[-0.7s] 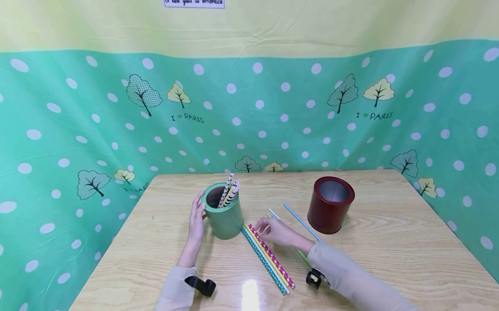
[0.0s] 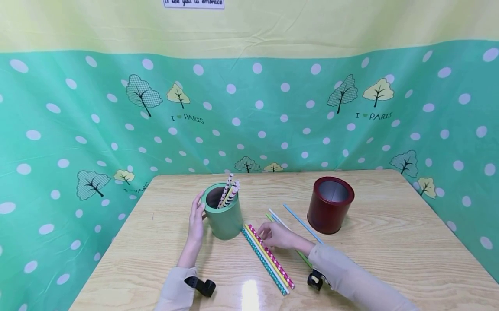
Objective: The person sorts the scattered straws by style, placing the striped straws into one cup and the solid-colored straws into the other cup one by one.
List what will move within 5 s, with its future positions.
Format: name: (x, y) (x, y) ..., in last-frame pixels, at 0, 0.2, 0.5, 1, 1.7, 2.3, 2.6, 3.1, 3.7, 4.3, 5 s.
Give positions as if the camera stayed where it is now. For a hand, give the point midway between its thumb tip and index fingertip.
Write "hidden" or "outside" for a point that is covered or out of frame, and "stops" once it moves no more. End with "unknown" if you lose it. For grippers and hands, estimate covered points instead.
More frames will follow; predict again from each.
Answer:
pink polka-dot straw: (271, 255) (271, 255) (271, 255) (273, 254) (275, 253) (277, 250) (276, 247) (272, 242) (267, 235) (262, 224) (255, 210)
right hand: (257, 243) (257, 244) (259, 246) (259, 248) (260, 247) (264, 239) (264, 235) (263, 229) (258, 222) (256, 213) (253, 204)

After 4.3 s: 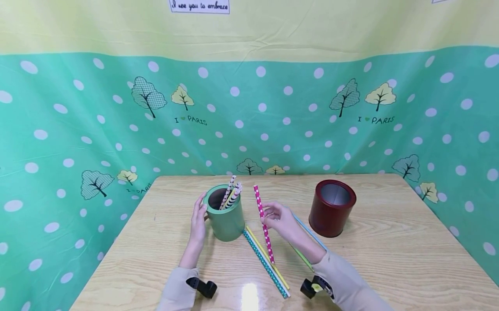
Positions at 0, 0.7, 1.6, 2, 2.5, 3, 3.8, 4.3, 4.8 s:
pink polka-dot straw: (264, 225) (257, 211) (248, 191) (243, 187) (237, 190) (224, 204) stops
right hand: (258, 214) (255, 205) (247, 189) (243, 186) (236, 189) (237, 192) (245, 220) (246, 233) (248, 242)

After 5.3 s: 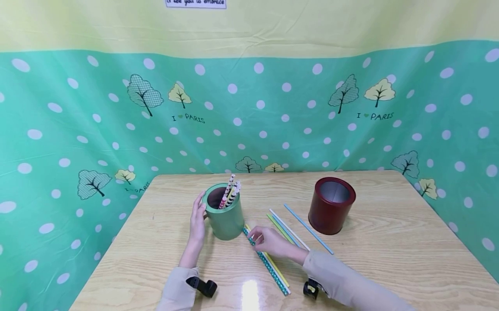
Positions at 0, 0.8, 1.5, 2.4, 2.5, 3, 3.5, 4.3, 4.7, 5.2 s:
teal patterned straw: (264, 261) (264, 261) (263, 262) (264, 262) (264, 261) (263, 259) (262, 252) (262, 238) (260, 227) (256, 213)
yellow straw: (267, 255) (267, 255) (269, 256) (291, 253) stops
right hand: (248, 246) (250, 249) (250, 250) (249, 253) (249, 252) (249, 247) (251, 236) (254, 222) (254, 213) (254, 203)

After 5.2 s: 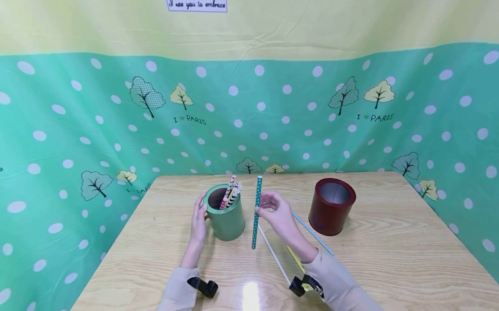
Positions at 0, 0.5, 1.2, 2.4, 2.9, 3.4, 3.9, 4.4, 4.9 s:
teal patterned straw: (257, 213) (254, 200) (250, 186) (230, 200) stops
left hand: (200, 200) (200, 200) (200, 200) (200, 200) (199, 199) (197, 204) (213, 207) (248, 222) (270, 237)
right hand: (254, 204) (255, 195) (251, 183) (241, 182) (255, 196) (280, 204) (308, 200) (334, 200) (343, 202)

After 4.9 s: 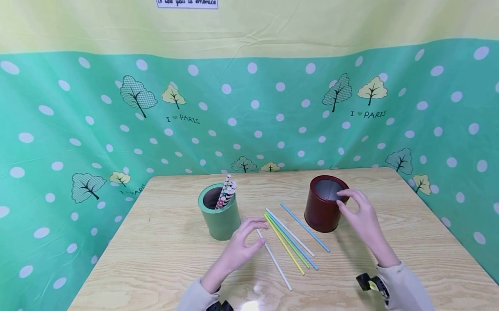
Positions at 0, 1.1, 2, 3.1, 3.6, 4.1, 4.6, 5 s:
white straw: (272, 256) (272, 256) (272, 255) (271, 256) (270, 255) (275, 242) (280, 224) (286, 211)
left hand: (265, 236) (273, 256) (271, 259) (270, 262) (271, 261) (273, 244) (278, 227) (285, 213)

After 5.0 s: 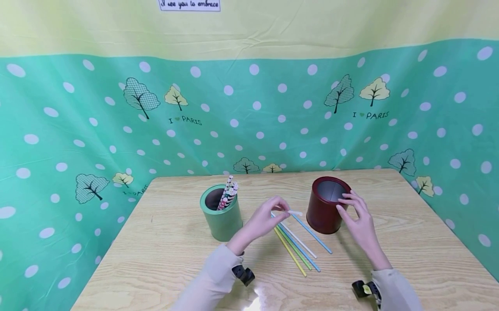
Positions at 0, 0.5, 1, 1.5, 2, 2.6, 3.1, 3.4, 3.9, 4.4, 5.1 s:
white straw: (288, 212) (293, 189) (297, 176) (306, 178) (321, 190) (327, 198) stops
left hand: (287, 214) (292, 191) (295, 177) (304, 179) (311, 185) (308, 202) (301, 218) (297, 226) (290, 238) (289, 247) (287, 249)

